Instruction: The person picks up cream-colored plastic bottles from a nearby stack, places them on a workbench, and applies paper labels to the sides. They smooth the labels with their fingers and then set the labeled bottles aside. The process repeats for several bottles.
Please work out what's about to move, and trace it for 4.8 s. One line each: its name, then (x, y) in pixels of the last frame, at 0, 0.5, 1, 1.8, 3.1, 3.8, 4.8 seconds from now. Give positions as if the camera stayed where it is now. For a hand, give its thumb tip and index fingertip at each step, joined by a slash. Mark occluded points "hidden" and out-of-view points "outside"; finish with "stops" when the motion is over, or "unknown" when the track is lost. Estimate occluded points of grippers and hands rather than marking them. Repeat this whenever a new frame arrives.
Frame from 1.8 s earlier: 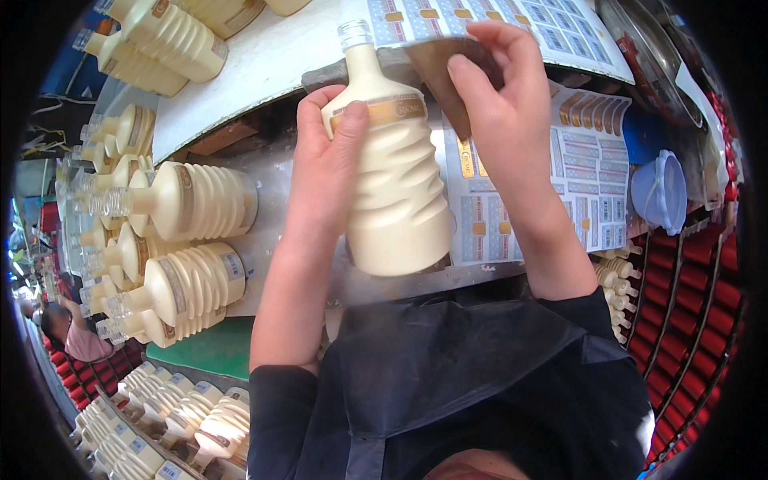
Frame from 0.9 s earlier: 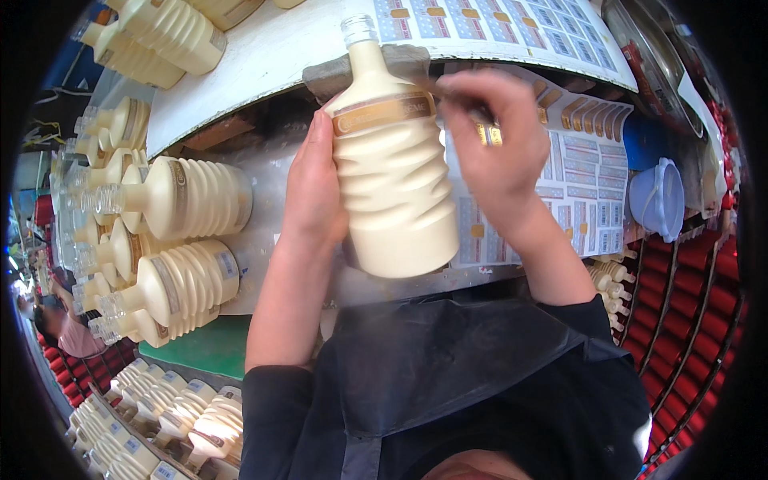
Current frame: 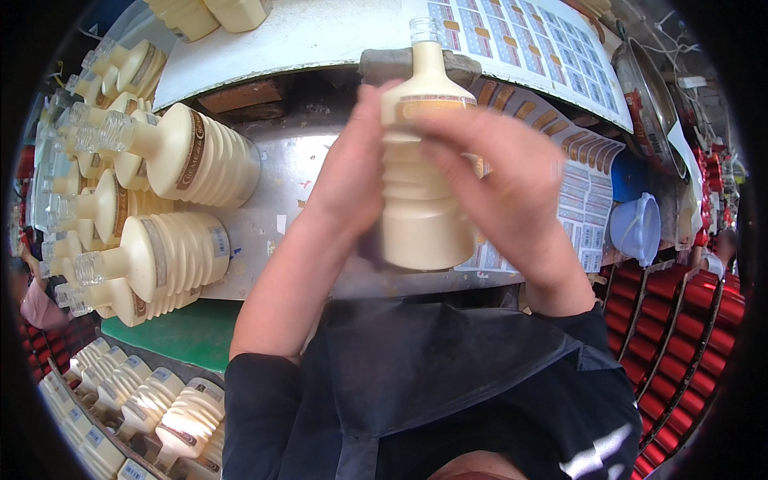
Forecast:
cream ribbed bottle: (427, 166) (421, 141) (431, 163) (445, 136) (418, 162) (423, 168) (423, 165)
brown scraper card: (432, 99) (453, 78) (470, 63) hidden (551, 150) (532, 242) (490, 285)
label with gold crest: (553, 58) (553, 58) (553, 58) (553, 58) (553, 58) hidden (421, 215)
left hand: (362, 85)/(413, 84) (336, 95)/(389, 87) (440, 187)/(387, 94) (449, 176)/(390, 113) (419, 206)/(354, 135) (435, 259)/(359, 163) (397, 222)/(366, 167)
right hand: (435, 146)/(425, 114) (389, 164)/(371, 141) (476, 72)/(487, 45) (362, 75)/(367, 43) (562, 102)/(562, 70) (523, 181)/(516, 166) (469, 222)/(457, 194)

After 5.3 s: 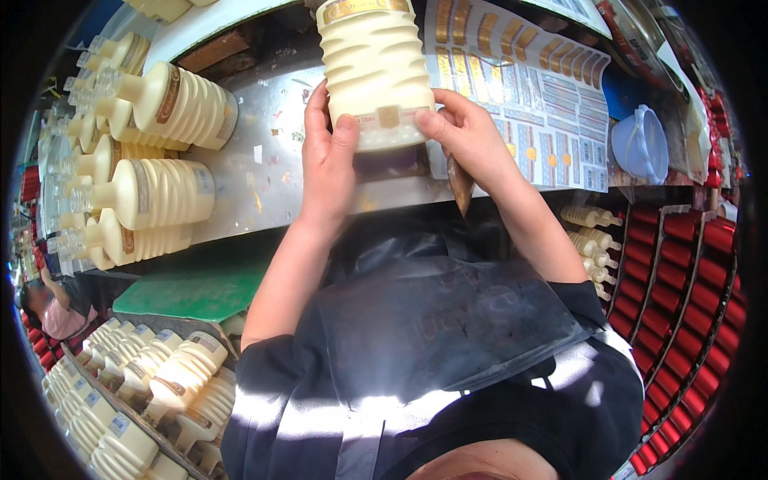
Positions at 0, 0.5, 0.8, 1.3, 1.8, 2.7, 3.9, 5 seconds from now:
brown scraper card: (460, 184) (457, 185) (457, 186) (458, 188) (472, 178) (472, 194) (464, 122) (404, 138)
label with gold crest: (386, 120) (386, 117) (387, 118) (387, 119) (398, 117) (370, 118) (387, 120) (391, 120)
left hand: (343, 112)/(330, 82) (350, 117)/(330, 85) (351, 118)/(330, 85) (351, 119)/(330, 85) (394, 149)/(330, 93) (371, 148)/(319, 103) (354, 123)/(325, 98) (387, 146)/(332, 96)
right hand: (419, 111)/(415, 99) (418, 111)/(409, 96) (417, 114)/(413, 99) (418, 112)/(413, 96) (445, 97)/(432, 107) (446, 120)/(420, 100) (460, 87)/(439, 84) (435, 156)/(427, 146)

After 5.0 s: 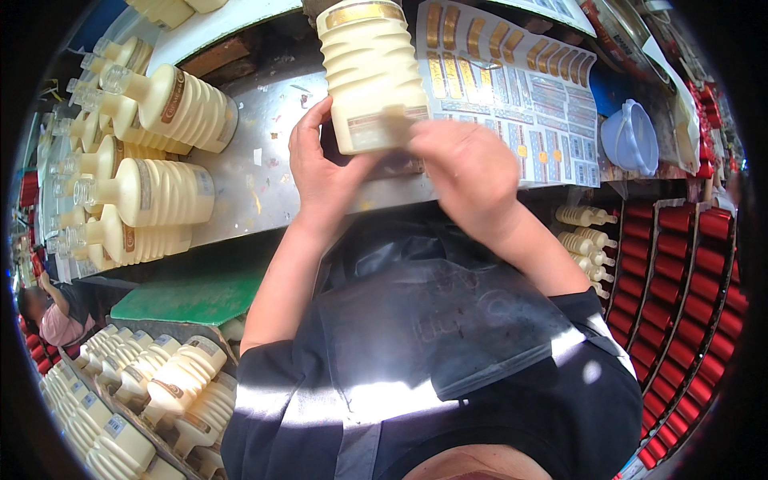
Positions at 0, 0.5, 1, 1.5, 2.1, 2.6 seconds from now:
cream ribbed bottle: (373, 74) (376, 74) (368, 74) (364, 77) (360, 74) (357, 66)
brown scraper card: (400, 134) (407, 141) (413, 146) (439, 142) (427, 139) (450, 115)
label with gold crest: (386, 121) (404, 116) (372, 129) (378, 125) (378, 125) (378, 116)
left hand: (382, 146)/(329, 99) (370, 138)/(337, 99) (351, 116)/(320, 95) (378, 152)/(322, 104) (369, 150)/(325, 108) (362, 142)/(310, 96)
right hand: (429, 151)/(421, 140) (379, 184)/(371, 163) (424, 133)/(435, 116) (446, 129)/(451, 114) (433, 122)/(435, 109) (462, 108)/(459, 94)

